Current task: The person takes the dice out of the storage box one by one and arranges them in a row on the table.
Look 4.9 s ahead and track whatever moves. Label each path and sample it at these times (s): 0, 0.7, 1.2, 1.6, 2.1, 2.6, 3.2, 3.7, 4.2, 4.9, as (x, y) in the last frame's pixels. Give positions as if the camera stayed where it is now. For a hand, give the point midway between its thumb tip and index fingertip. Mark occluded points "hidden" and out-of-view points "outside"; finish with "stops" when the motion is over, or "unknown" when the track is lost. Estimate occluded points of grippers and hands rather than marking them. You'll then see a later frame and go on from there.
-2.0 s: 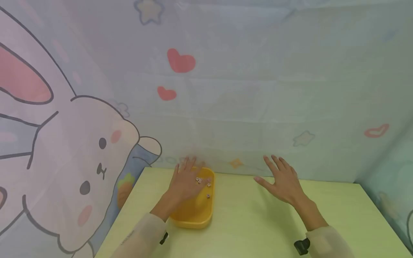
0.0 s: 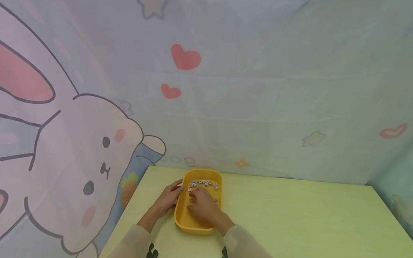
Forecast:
small white die: hidden hidden (198, 195) (225, 188) (242, 199) (245, 205) hidden hidden hidden hidden
right hand: (189, 196) (190, 201) (195, 192) (221, 184) (239, 195) (241, 200) (233, 190) (207, 190) (209, 196) unknown

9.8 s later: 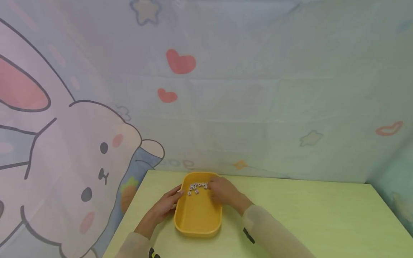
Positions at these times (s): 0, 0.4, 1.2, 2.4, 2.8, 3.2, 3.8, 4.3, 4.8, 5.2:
small white die: hidden hidden hidden hidden (232, 187) (251, 198) (252, 207) stops
right hand: (210, 188) (212, 190) (209, 190) (207, 187) (229, 185) (247, 194) (247, 204) (245, 203) (219, 190) (202, 183)

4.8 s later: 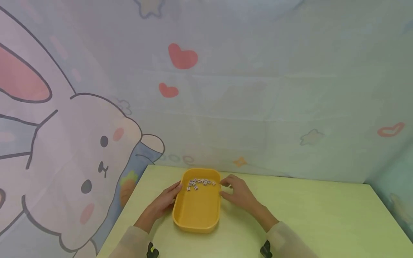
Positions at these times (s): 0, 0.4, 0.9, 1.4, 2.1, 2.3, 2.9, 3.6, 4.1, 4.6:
small white die: (196, 188) (196, 188) (196, 188) hidden hidden hidden (195, 194) (194, 193) (214, 181) (240, 186)
right hand: (218, 185) (201, 179) (193, 182) (192, 186) (193, 188) (193, 187) (196, 192) (195, 190) (212, 179) (237, 184)

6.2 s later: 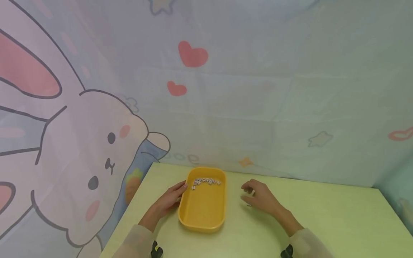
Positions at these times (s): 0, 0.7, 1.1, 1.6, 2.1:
small white die: (194, 188) (194, 188) (193, 189) (193, 197) hidden
right hand: (237, 189) (196, 180) (192, 186) (193, 193) unknown

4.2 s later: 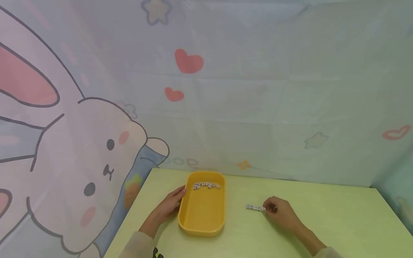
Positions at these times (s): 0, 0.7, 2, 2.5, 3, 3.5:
right hand: (259, 205) (258, 208) (257, 202) (247, 189) (221, 177) unknown

